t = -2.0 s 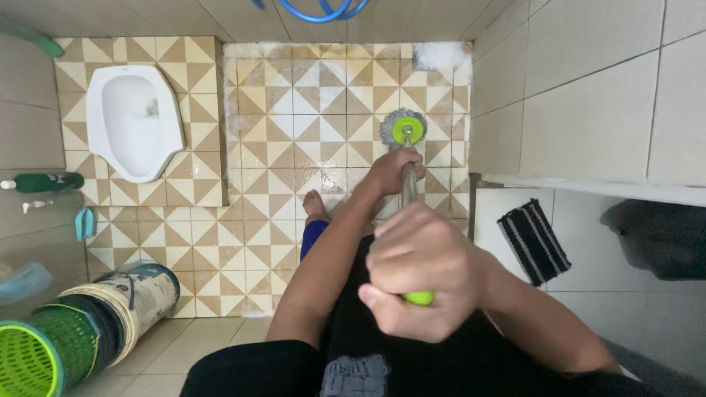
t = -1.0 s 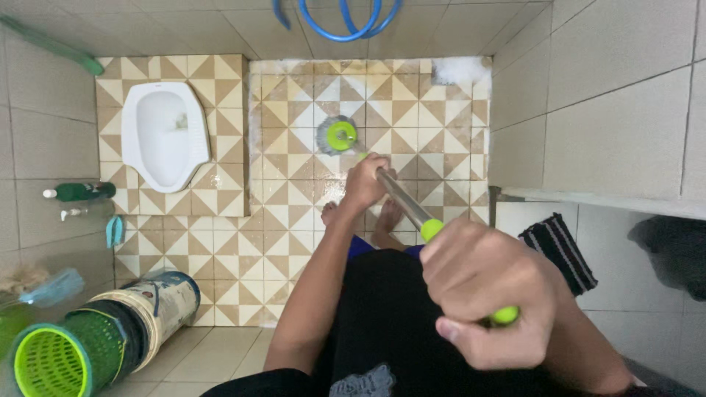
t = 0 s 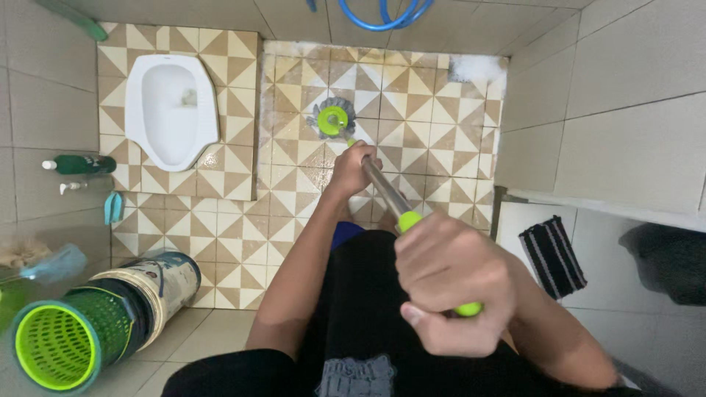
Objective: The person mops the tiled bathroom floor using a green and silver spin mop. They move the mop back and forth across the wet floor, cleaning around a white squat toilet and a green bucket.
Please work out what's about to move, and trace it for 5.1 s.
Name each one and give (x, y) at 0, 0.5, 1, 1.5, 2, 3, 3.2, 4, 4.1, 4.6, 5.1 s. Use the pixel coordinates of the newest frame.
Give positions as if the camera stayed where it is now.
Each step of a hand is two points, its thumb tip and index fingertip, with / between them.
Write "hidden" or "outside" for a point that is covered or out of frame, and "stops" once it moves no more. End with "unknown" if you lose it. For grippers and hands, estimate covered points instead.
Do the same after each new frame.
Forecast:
green and silver spin mop: (379, 182) (379, 156) (303, 157) (362, 151) (390, 163) (449, 160) (415, 162) (387, 158) (409, 163) (425, 167) (362, 156)
left hand: (381, 161)/(371, 163) (412, 142)/(406, 148) (322, 146)/(316, 147) (369, 151)/(365, 149) (408, 157)/(397, 156) (456, 150)/(442, 152) (434, 154)/(422, 156) (379, 157)/(372, 153) (403, 159)/(399, 156) (433, 158)/(424, 158) (359, 150)/(355, 149)
right hand: (421, 303)/(470, 304) (288, 232)/(332, 241) (292, 256)/(333, 253) (372, 245)/(416, 257) (343, 234)/(390, 240) (453, 237)/(487, 262) (377, 237)/(425, 250) (459, 239)/(484, 261) (474, 256)/(515, 273) (415, 241)/(458, 261) (430, 236)/(451, 257)

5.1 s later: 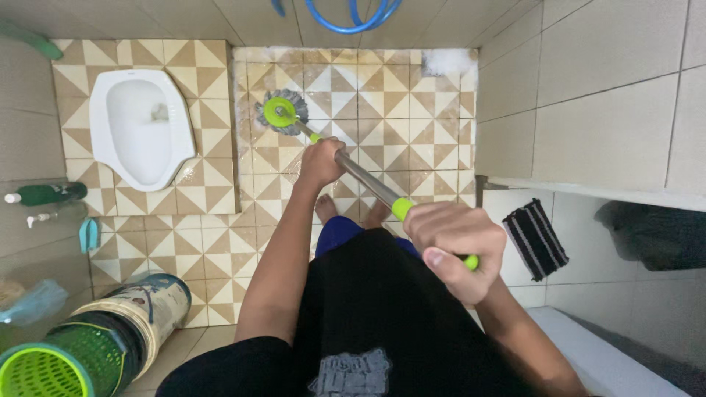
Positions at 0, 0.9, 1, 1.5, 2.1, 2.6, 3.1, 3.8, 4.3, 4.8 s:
green and silver spin mop: (354, 169) (406, 180) (385, 181) (365, 166) (422, 179) (375, 178) (456, 159) (404, 178) (425, 173) (424, 181)
left hand: (347, 159)/(344, 158) (410, 162)/(396, 164) (389, 161)/(375, 165) (358, 150)/(351, 152) (422, 166)/(417, 166) (358, 174)/(356, 173) (432, 154)/(431, 146) (394, 162)/(381, 167) (405, 166)/(405, 162) (426, 157)/(414, 160)
right hand: (432, 254)/(453, 270) (418, 278)/(475, 286) (402, 286)/(457, 292) (420, 254)/(453, 265) (428, 267)/(474, 283) (538, 233)/(542, 266) (665, 219)/(636, 264) (507, 269)/(536, 281) (557, 264)/(574, 289) (436, 285)/(482, 282)

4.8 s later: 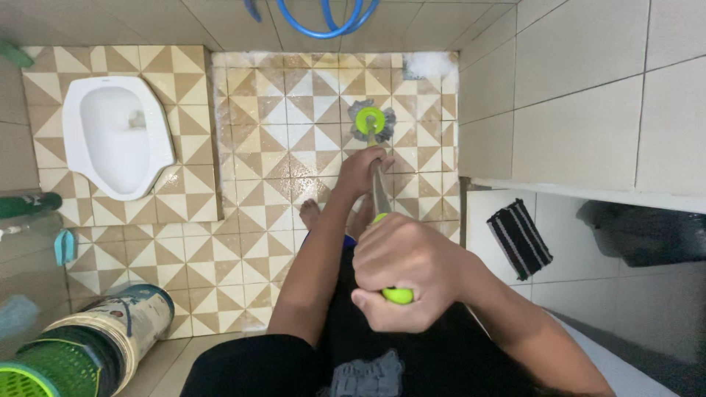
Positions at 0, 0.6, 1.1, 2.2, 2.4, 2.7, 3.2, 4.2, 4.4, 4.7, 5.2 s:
green and silver spin mop: (378, 185) (355, 170) (445, 187) (410, 166) (435, 178) (411, 178) (364, 167) (334, 165) (354, 164) (432, 181) (383, 183)
left hand: (390, 161)/(380, 164) (349, 167)/(340, 160) (432, 180)/(429, 175) (401, 164)/(394, 156) (425, 175)/(419, 170) (399, 174)/(398, 166) (352, 163)/(348, 158) (326, 157)/(324, 154) (344, 163)/(340, 162) (426, 178)/(421, 172) (376, 179)/(368, 177)
right hand: (367, 293)/(411, 287) (439, 244)/(455, 256) (509, 288)/(540, 303) (517, 264)/(531, 279) (546, 282)/(556, 299) (513, 270)/(523, 286) (444, 239)/(454, 258) (412, 225)/(421, 243) (447, 235)/(459, 258) (472, 262)/(493, 285) (496, 275)/(494, 292)

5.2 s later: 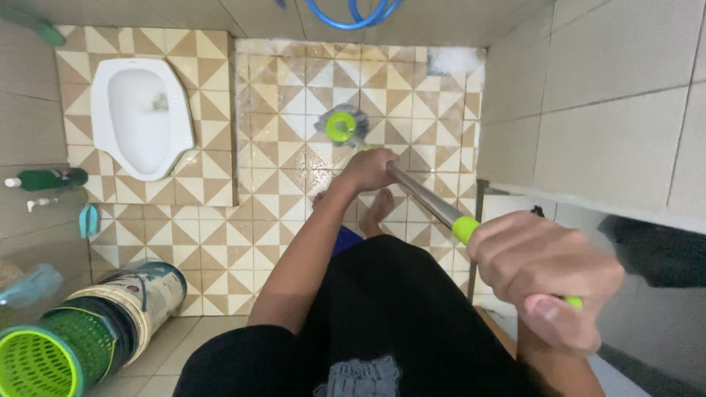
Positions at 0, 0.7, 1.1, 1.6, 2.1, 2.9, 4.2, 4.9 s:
green and silver spin mop: (408, 183) (441, 197) (425, 202) (348, 194) (431, 203) (369, 178) (459, 202) (534, 199)
left hand: (398, 177)/(390, 174) (426, 196)/(423, 187) (436, 191)/(420, 186) (342, 185)/(339, 181) (436, 192)/(433, 187) (357, 161)/(355, 160) (438, 188)/(428, 180) (524, 180)/(513, 181)
right hand: (540, 302)/(531, 316) (501, 340)/(547, 345) (420, 324)/(466, 323) (456, 271)/(466, 299) (426, 295)/(460, 326) (472, 265)/(472, 297) (553, 270)/(552, 286) (530, 277)/(553, 290)

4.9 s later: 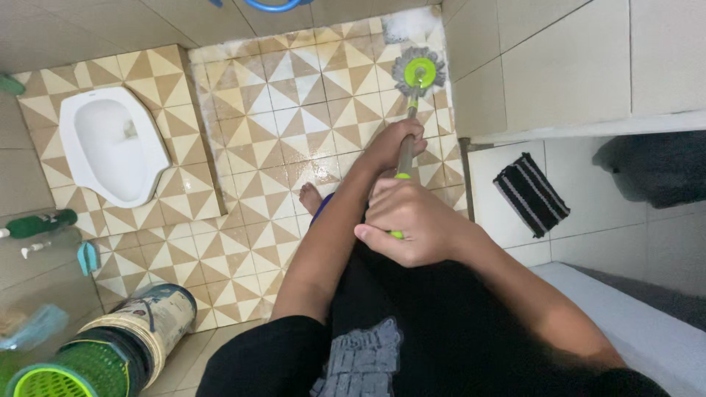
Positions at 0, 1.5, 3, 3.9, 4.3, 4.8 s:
green and silver spin mop: (406, 152) (589, 151) (360, 153) (299, 206) (321, 196) (255, 227)
left hand: (423, 137)/(413, 140) (552, 150)/(550, 146) (398, 153)/(386, 157) (329, 197)/(325, 198) (367, 186)/(353, 185) (280, 211)/(276, 215)
right hand: (356, 232)/(390, 240) (702, 221)/(681, 245) (298, 222)/(343, 230) (302, 326)/(353, 359) (209, 292)/(261, 295) (278, 305)/(324, 324)

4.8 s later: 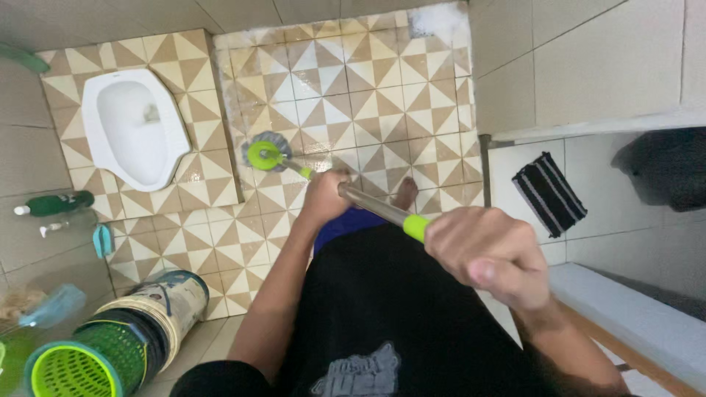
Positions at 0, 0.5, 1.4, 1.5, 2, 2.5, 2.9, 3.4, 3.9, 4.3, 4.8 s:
green and silver spin mop: (360, 197) (454, 177) (330, 203) (345, 188) (429, 125) (363, 182) (329, 195) (410, 107) (369, 181) (372, 192) (474, 134)
left hand: (356, 187)/(350, 192) (446, 167)/(438, 165) (330, 191)/(330, 194) (343, 177)/(344, 178) (436, 114)/(422, 112) (364, 178)/(362, 181) (328, 179)/(331, 187) (414, 95)/(403, 97) (362, 176)/(360, 180) (364, 185)/(358, 187) (469, 124)/(459, 125)
right hand: (477, 265)/(499, 290) (512, 289)/(544, 312) (432, 238)/(463, 256) (454, 242)/(482, 258) (436, 184)/(452, 215) (507, 236)/(522, 273) (415, 194)/(441, 224) (441, 172)/(465, 201) (539, 209)/(544, 245) (493, 239)/(515, 262) (515, 215)/(544, 230)

